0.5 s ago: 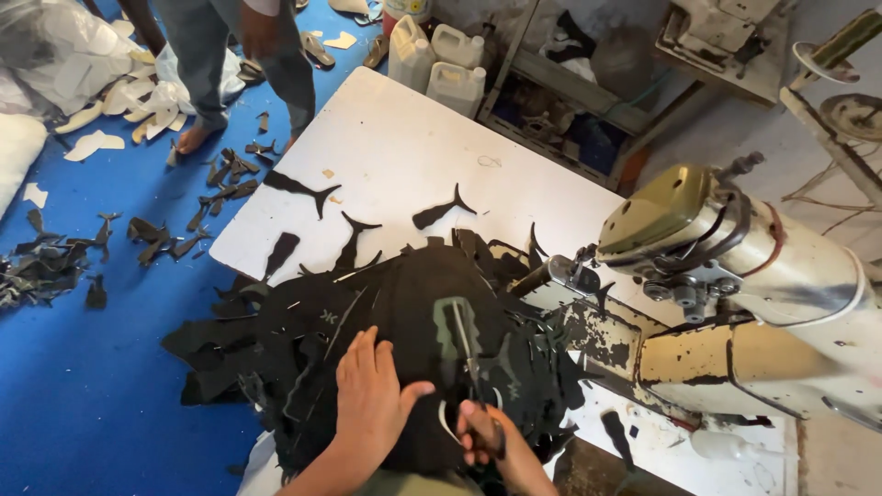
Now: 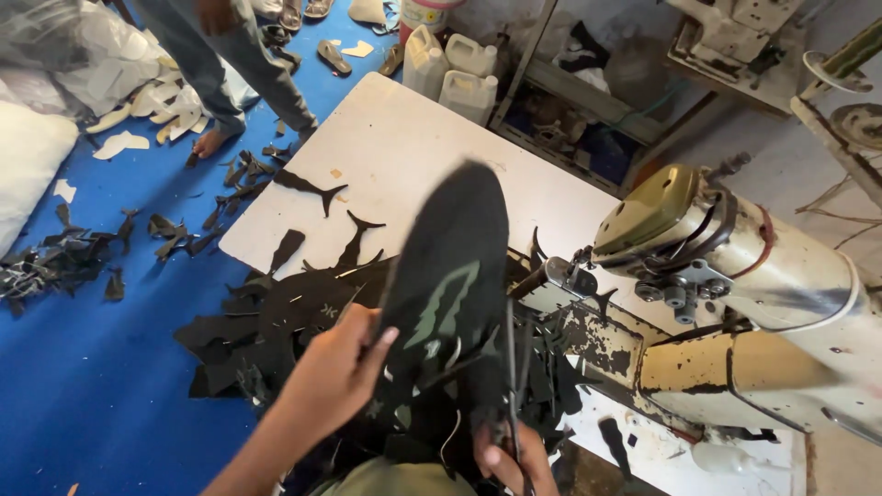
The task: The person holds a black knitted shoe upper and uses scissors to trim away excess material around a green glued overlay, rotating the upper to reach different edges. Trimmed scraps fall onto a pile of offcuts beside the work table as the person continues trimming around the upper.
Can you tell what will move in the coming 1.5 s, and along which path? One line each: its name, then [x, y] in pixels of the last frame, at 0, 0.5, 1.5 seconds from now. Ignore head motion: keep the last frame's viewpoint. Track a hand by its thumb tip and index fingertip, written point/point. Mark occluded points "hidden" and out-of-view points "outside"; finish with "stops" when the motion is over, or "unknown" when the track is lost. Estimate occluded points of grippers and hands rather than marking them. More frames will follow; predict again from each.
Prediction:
black knitted shoe upper with green overlay: [444, 306] [383, 307] [333, 267]
metal scissors: [513, 397] [472, 370] [473, 363]
left hand: [390, 338]/[372, 330] [363, 304]/[371, 284] [370, 334]/[374, 318]
right hand: [487, 448]/[484, 452] [452, 409]/[456, 421] [423, 463]/[437, 407]

